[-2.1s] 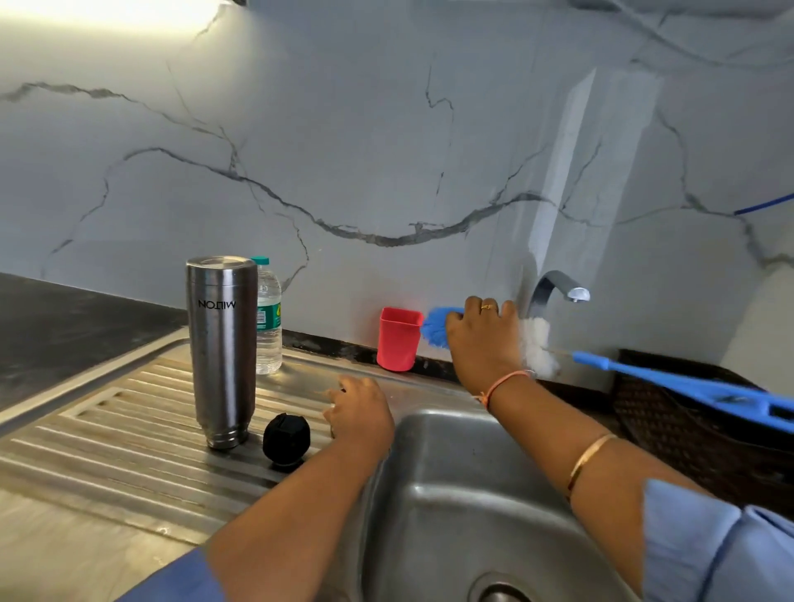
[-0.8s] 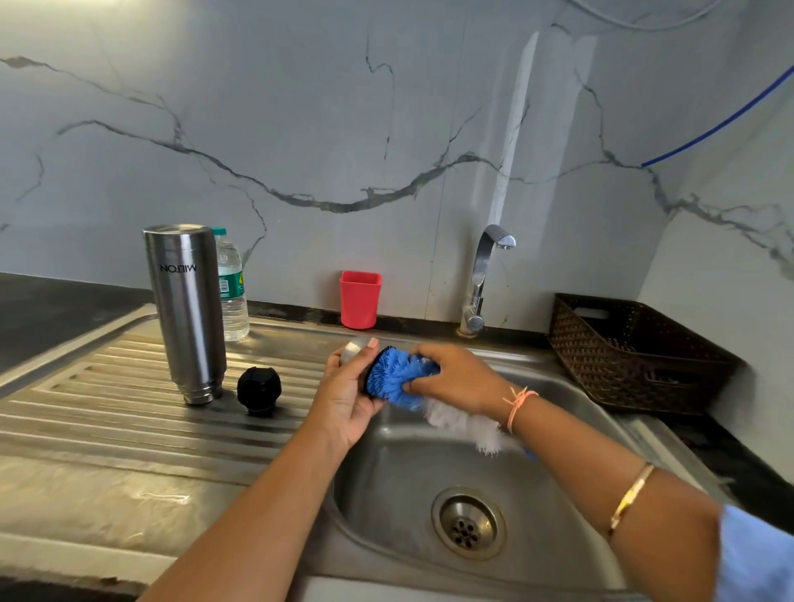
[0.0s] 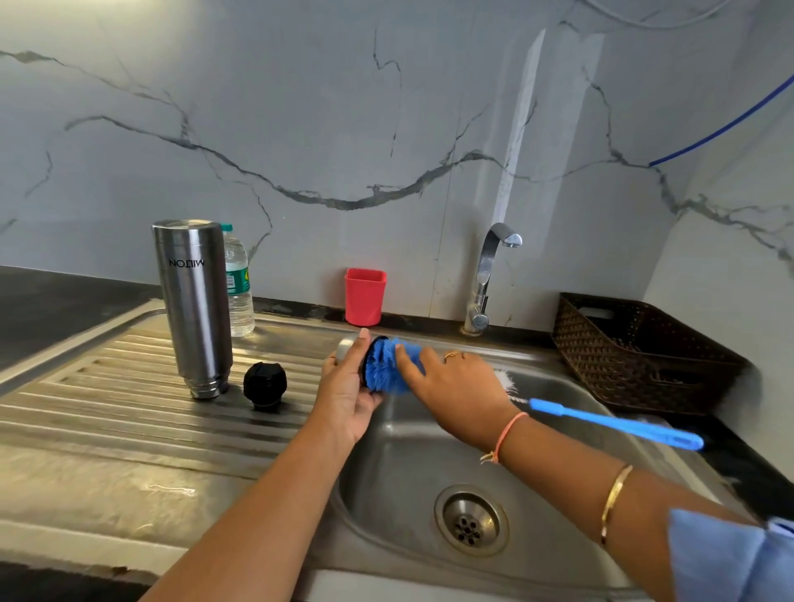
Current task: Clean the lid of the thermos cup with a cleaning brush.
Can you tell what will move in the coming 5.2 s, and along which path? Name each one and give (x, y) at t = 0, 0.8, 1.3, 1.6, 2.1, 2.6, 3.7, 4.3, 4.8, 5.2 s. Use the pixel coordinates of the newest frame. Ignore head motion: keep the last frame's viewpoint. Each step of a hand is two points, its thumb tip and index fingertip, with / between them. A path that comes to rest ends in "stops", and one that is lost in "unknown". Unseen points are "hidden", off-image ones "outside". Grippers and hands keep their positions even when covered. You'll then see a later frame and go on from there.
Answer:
blue and white bottle brush: (484, 387) (454, 408) (450, 414) (476, 388) (475, 390) (475, 404) (456, 366) (451, 381) (463, 380) (474, 382)
steel thermos lid: (360, 360) (361, 352) (361, 352) (357, 361) (363, 362) (373, 366) (386, 372) (389, 384) (410, 385) (419, 381)
left hand: (372, 333)/(371, 341) (376, 339)/(363, 337) (378, 338)/(365, 339) (366, 334)/(362, 346) (371, 335)/(374, 347) (388, 345)/(380, 352) (382, 382)/(394, 376) (383, 363)/(396, 365) (420, 350)/(414, 346) (419, 387)/(432, 377)
right hand: (434, 380)/(401, 339) (399, 385)/(393, 375) (396, 396)/(390, 381) (413, 404)/(389, 341) (400, 380)/(406, 343) (413, 387)/(415, 382) (428, 365)/(422, 315) (420, 381)/(416, 330) (437, 374)/(431, 334) (450, 368)/(444, 329)

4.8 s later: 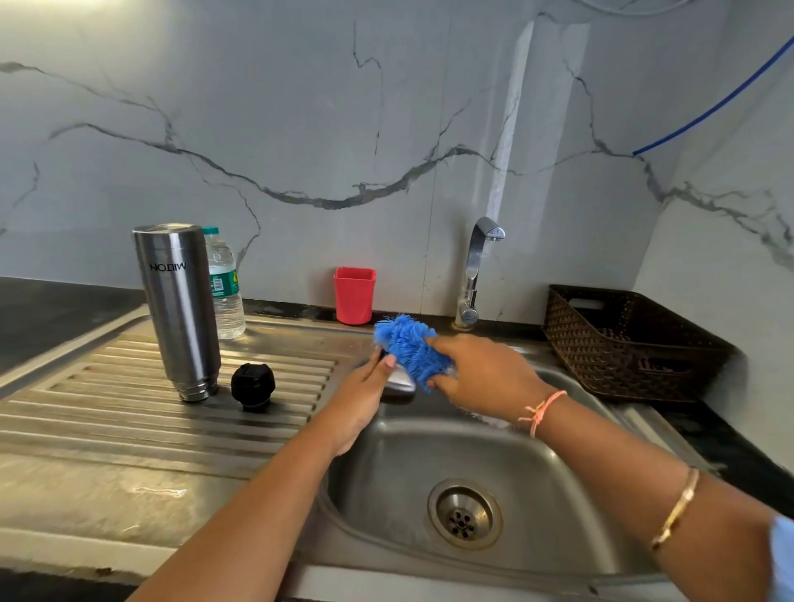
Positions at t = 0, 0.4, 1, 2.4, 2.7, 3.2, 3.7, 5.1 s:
blue and white bottle brush: (447, 375) (458, 376) (438, 389) (413, 349) (427, 374) (431, 357) (449, 371) (472, 404)
steel thermos lid: (396, 381) (404, 377) (379, 372) (378, 369) (358, 362) (391, 371) (374, 353) (384, 351)
left hand: (403, 346)/(400, 343) (404, 382)/(418, 373) (388, 365)/(394, 361) (372, 348)/(384, 343) (349, 343)/(365, 338) (384, 348)/(399, 343) (361, 340)/(377, 336) (383, 341)/(394, 335)
right hand: (421, 369)/(415, 329) (433, 363)/(428, 325) (412, 387)/(410, 341) (404, 352)/(389, 312) (413, 373)/(399, 329) (415, 349)/(405, 306) (429, 354)/(421, 316) (439, 387)/(428, 374)

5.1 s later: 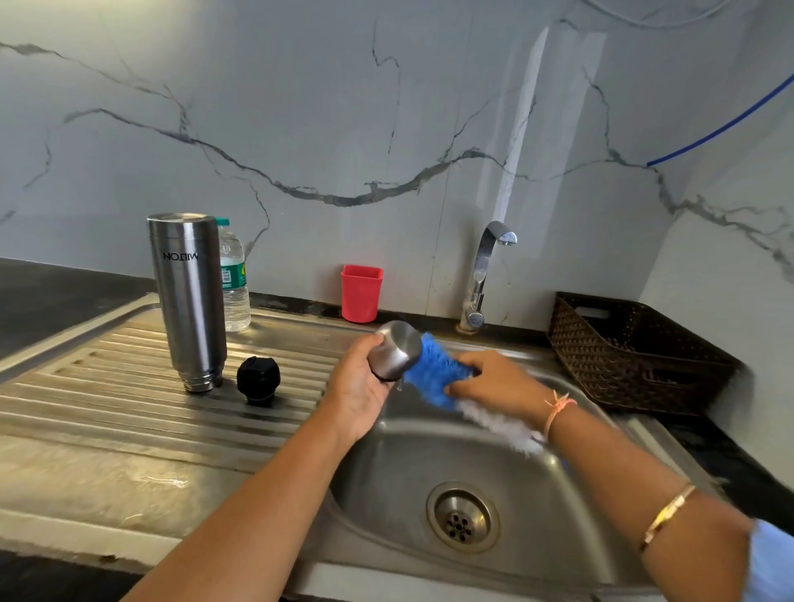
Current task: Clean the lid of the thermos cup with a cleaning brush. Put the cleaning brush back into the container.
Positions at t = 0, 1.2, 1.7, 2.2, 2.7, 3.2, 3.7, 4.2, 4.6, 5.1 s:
blue and white bottle brush: (478, 407) (498, 396) (499, 399) (486, 396) (488, 394) (523, 408) (493, 366) (454, 307) (470, 289) (472, 326)
steel thermos lid: (395, 350) (399, 343) (365, 353) (327, 358) (322, 356) (309, 358) stops
left hand: (391, 341)/(403, 335) (410, 321)/(409, 336) (397, 345)/(363, 351) (340, 350)/(311, 339) (327, 353)/(312, 340) (442, 402)/(453, 334) (430, 390)/(427, 370) (424, 397)/(427, 372) (437, 398)/(404, 323) (391, 390)/(391, 356)
right hand: (446, 389)/(435, 376) (478, 383)/(478, 366) (481, 388)/(481, 368) (477, 392)/(477, 369) (477, 391)/(477, 364) (473, 394)/(465, 360) (483, 380)/(483, 338) (451, 330)/(478, 312) (459, 271)/(472, 266) (458, 310)/(466, 304)

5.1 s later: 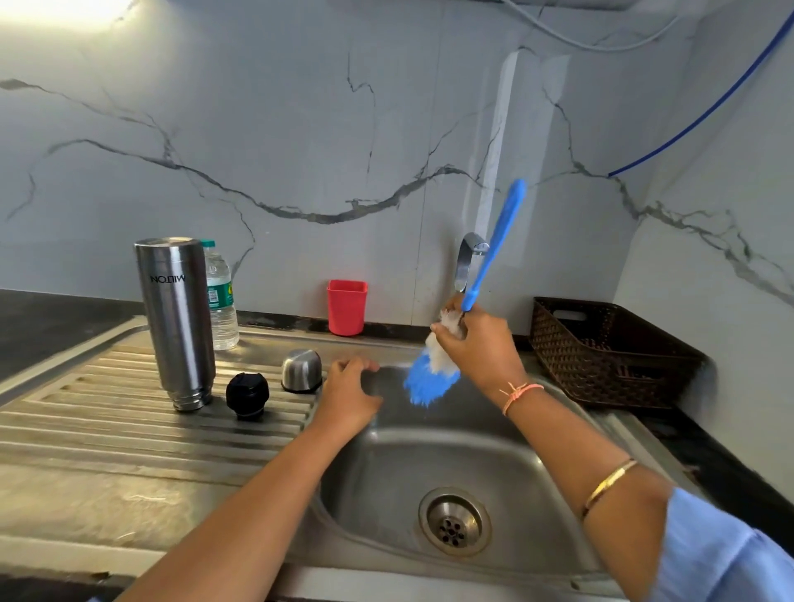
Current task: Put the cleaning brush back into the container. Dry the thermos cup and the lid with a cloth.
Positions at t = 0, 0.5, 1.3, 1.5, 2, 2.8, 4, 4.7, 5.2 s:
blue and white bottle brush: (450, 333) (433, 343) (371, 230) (361, 244) (352, 252) (342, 250) stops
left hand: (377, 399)/(377, 366) (368, 380)/(369, 361) (341, 330)/(342, 317) (343, 332)/(343, 320) (342, 333)/(341, 320) (342, 339)/(343, 327) (345, 340)/(343, 327) (352, 333)/(347, 314) (383, 349)/(378, 328)
right hand: (436, 318)/(444, 312) (416, 331)/(425, 315) (361, 219)/(375, 208) (348, 231)/(365, 222) (335, 251)/(360, 234) (335, 299)/(356, 281) (345, 302)/(358, 282) (374, 305)/(371, 290) (463, 318)/(461, 308)

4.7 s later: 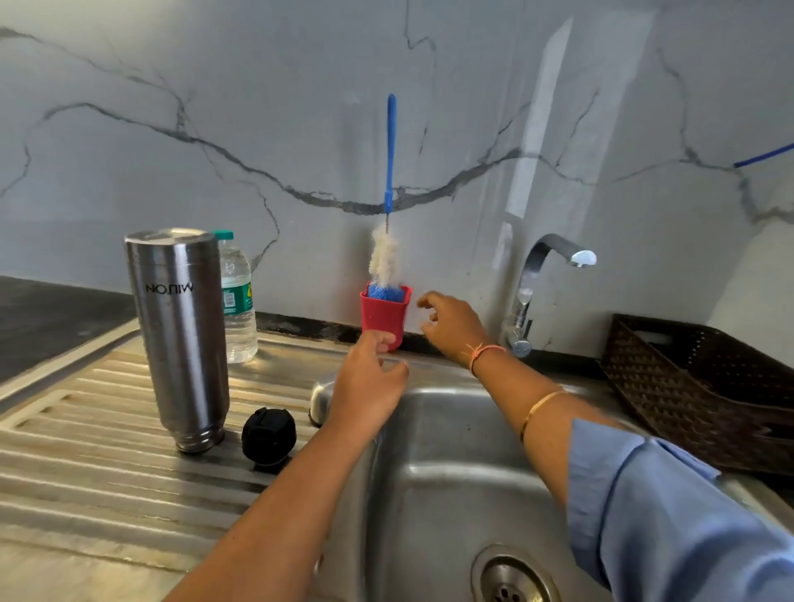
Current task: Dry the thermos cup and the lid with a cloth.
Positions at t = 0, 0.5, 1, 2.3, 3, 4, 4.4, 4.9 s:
steel Milton thermos: (180, 338) (180, 338) (180, 338) (180, 338) (180, 338) (180, 338) (191, 340) (137, 351)
checkered cloth: hidden hidden hidden (714, 336) (597, 373) (482, 429) (484, 444) (471, 450)
left hand: (403, 360)/(397, 334) (451, 391)/(443, 360) (641, 435)/(628, 398) (734, 415)/(712, 370) (588, 344)/(591, 348) (192, 367)/(131, 333) (226, 366)/(130, 326) (195, 359)/(124, 349)
right hand: (424, 319)/(419, 300) (546, 347)/(541, 332) (699, 368)/(694, 360) (733, 344)/(724, 341) (638, 355)/(643, 346) (478, 390)/(489, 377) (477, 401)/(486, 388) (472, 403)/(479, 382)

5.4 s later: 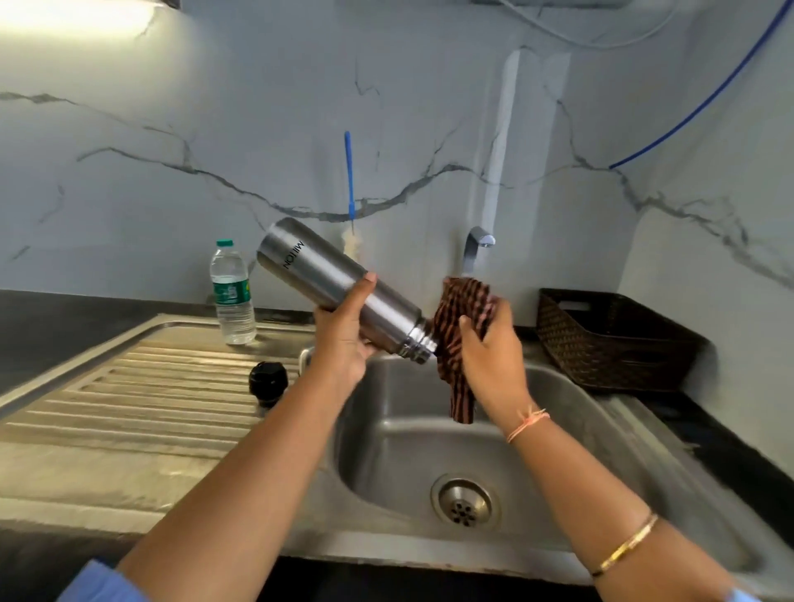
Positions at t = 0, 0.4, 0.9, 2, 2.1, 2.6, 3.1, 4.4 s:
steel Milton thermos: (347, 289) (402, 295) (368, 283) (377, 274) (370, 283) (375, 259) (379, 265) (393, 244)
checkered cloth: (462, 338) (468, 335) (433, 318) (450, 375) (428, 377) (428, 315) (428, 316) (458, 372)
left hand: (385, 275)/(361, 285) (443, 279)/(412, 293) (403, 265)/(382, 281) (410, 269)/(396, 274) (411, 269)/(389, 284) (429, 245)/(404, 270) (441, 250)/(414, 276) (437, 261)/(431, 261)
right hand: (465, 314)/(471, 298) (453, 371)/(481, 314) (424, 353)/(446, 304) (412, 359)/(428, 320) (411, 358)/(429, 308) (438, 327)/(448, 272) (442, 327)/(447, 272) (426, 337)/(424, 310)

